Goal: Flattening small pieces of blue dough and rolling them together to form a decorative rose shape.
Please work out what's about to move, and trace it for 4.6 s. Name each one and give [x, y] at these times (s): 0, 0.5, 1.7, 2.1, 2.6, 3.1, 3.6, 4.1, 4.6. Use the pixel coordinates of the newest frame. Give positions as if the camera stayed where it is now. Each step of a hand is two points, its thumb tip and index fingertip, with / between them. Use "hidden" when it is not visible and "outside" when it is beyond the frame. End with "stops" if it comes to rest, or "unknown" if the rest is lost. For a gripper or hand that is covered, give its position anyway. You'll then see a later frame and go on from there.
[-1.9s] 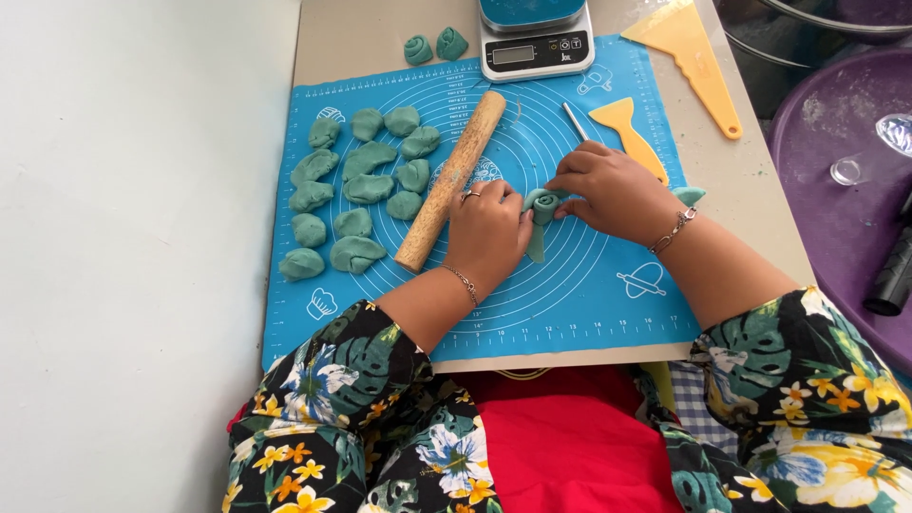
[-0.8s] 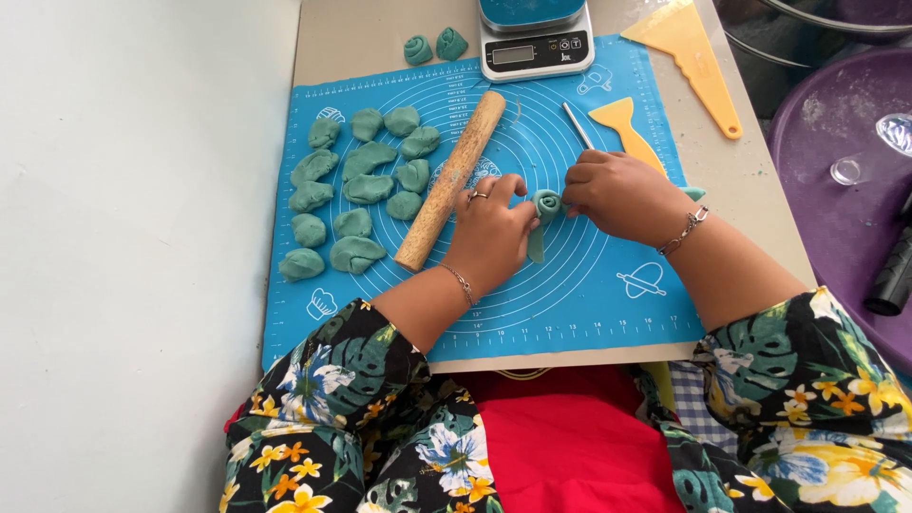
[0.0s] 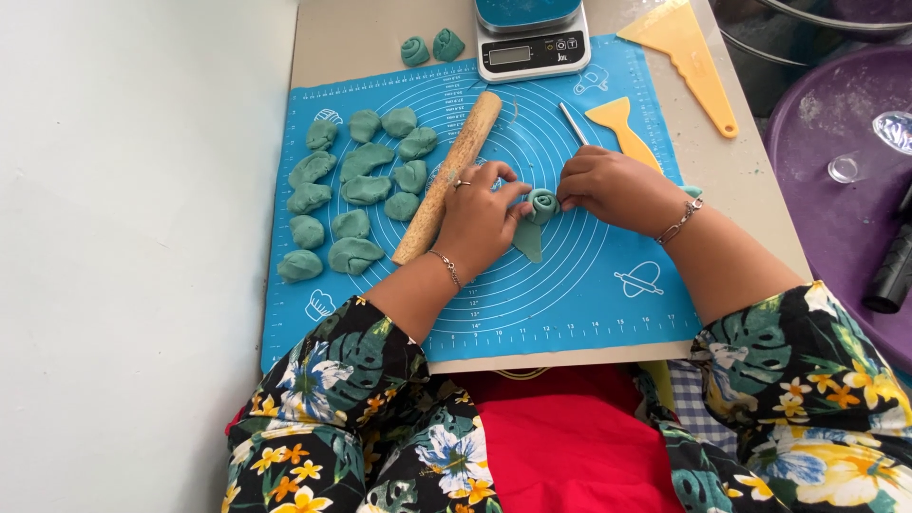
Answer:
left hand: [528, 203]/[524, 195] [538, 211]/[533, 194] [531, 210]/[536, 194] [535, 215]/[531, 193] [543, 221]/[534, 191] [535, 209]/[533, 192] [545, 214]/[535, 193] [526, 219]/[528, 195] [517, 220]/[524, 197]
right hand: [564, 208]/[555, 197] [555, 208]/[547, 187] [554, 218]/[548, 190] [554, 223]/[546, 188] [554, 221]/[545, 189] [551, 220]/[545, 191] [550, 217]/[544, 189] [543, 222]/[542, 190] [546, 222]/[537, 187]

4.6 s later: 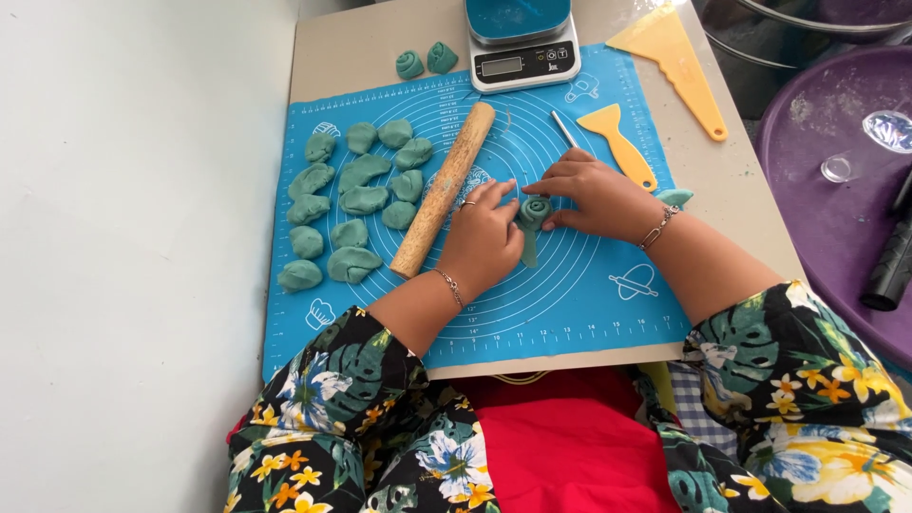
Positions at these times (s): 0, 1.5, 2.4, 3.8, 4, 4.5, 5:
left hand: [511, 226]/[518, 203] [504, 209]/[488, 172] [504, 209]/[496, 153] [517, 276]/[517, 228] [517, 276]/[519, 230] [512, 266]/[519, 228] [506, 245]/[515, 218]
right hand: [540, 227]/[530, 193] [548, 242]/[537, 197] [527, 241]/[534, 203] [543, 228]/[530, 204] [544, 226]/[530, 206] [540, 229]/[525, 209] [553, 197]/[556, 183]

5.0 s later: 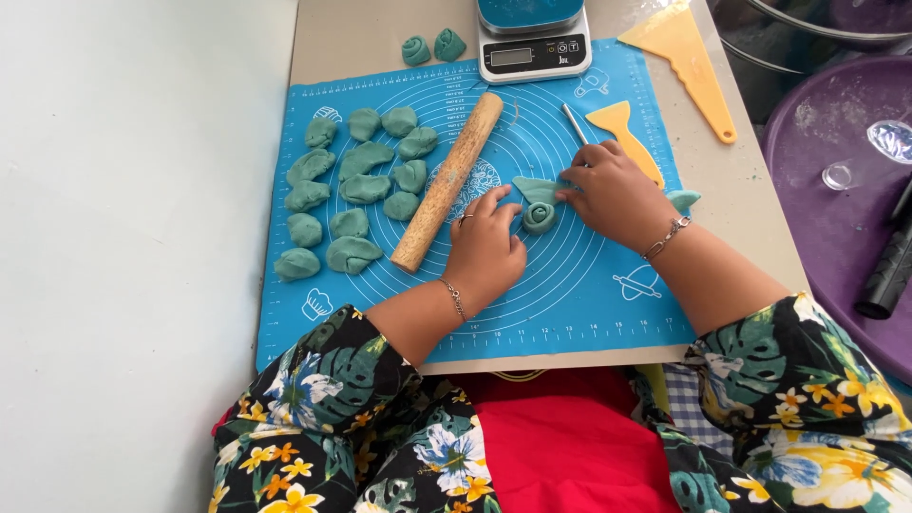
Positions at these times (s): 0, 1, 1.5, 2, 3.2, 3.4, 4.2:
left hand: [510, 239]/[520, 212] [530, 235]/[522, 215] [531, 230]/[513, 209] [537, 228]/[536, 190] [532, 230]/[521, 217] [531, 230]/[519, 224] [521, 223]/[518, 220]
right hand: [560, 193]/[562, 178] [556, 191]/[548, 184] [554, 193]/[535, 182] [554, 200]/[544, 191] [563, 214]/[557, 200] [556, 216]/[550, 198] [556, 217]/[557, 198]

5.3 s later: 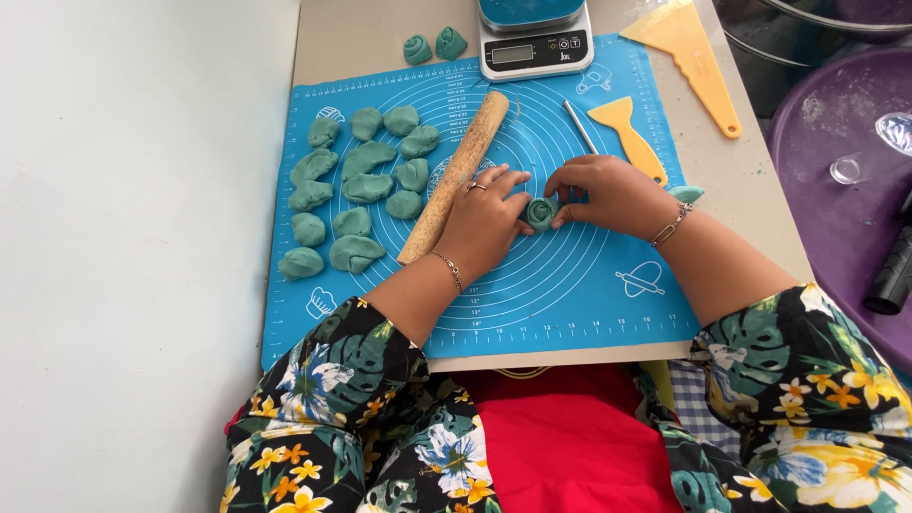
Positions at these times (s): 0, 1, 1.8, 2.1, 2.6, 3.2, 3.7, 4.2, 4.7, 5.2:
left hand: [530, 226]/[527, 199] [529, 220]/[532, 196] [524, 223]/[530, 198] [518, 211]/[533, 196] [525, 221]/[532, 198] [528, 221]/[532, 197] [527, 223]/[530, 198] [525, 224]/[527, 198] [524, 225]/[526, 201] [522, 215]/[516, 209]
right hand: [551, 222]/[550, 194] [548, 227]/[544, 194] [555, 219]/[547, 196] [555, 217]/[544, 193] [552, 227]/[543, 197] [548, 222]/[541, 193] [553, 219]/[541, 192] [553, 227]/[546, 192] [559, 219]/[553, 194] [563, 203]/[558, 192]

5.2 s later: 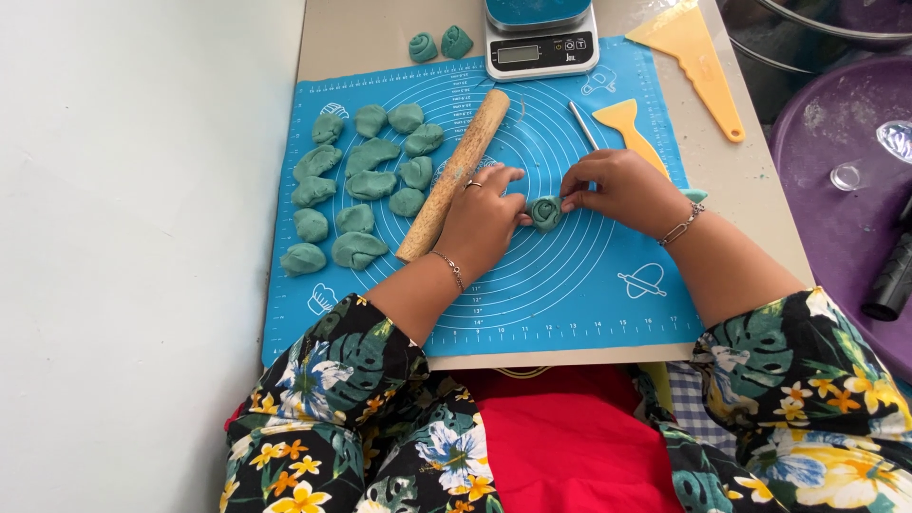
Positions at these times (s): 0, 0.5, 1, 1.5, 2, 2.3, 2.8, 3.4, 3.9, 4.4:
left hand: [526, 215]/[520, 209] [529, 213]/[518, 204] [539, 223]/[520, 205] [547, 224]/[531, 191] [542, 219]/[534, 190] [531, 214]/[534, 187] [539, 222]/[536, 188] [537, 221]/[532, 189] [528, 216]/[531, 192] [537, 221]/[534, 190]
right hand: [567, 204]/[562, 192] [561, 203]/[558, 190] [556, 218]/[558, 187] [550, 224]/[550, 190] [550, 215]/[549, 188] [556, 208]/[550, 186] [550, 212]/[547, 188] [558, 213]/[549, 187] [556, 210]/[551, 186] [547, 219]/[544, 188]

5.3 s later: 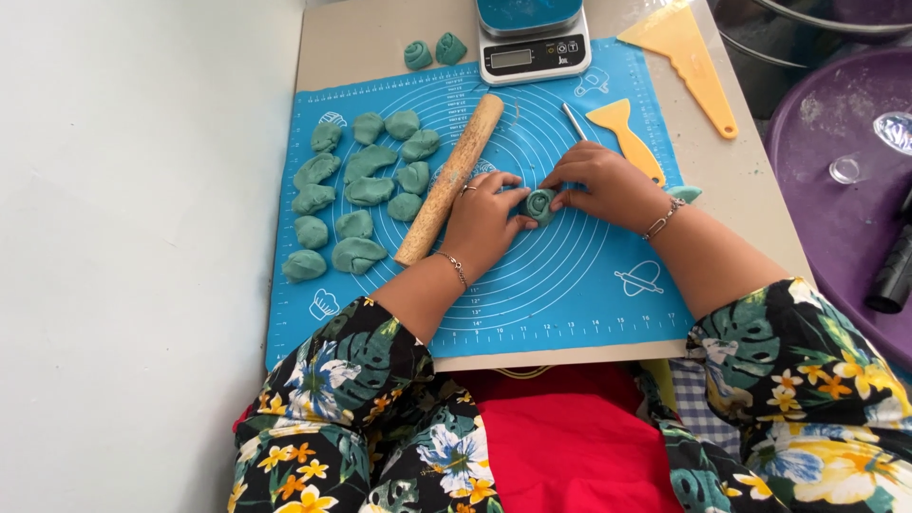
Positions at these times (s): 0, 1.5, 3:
left hand: [533, 220]/[528, 192] [532, 221]/[547, 180] [540, 225]/[531, 193]
right hand: [549, 208]/[547, 188] [546, 245]/[544, 180] [539, 238]/[529, 189]

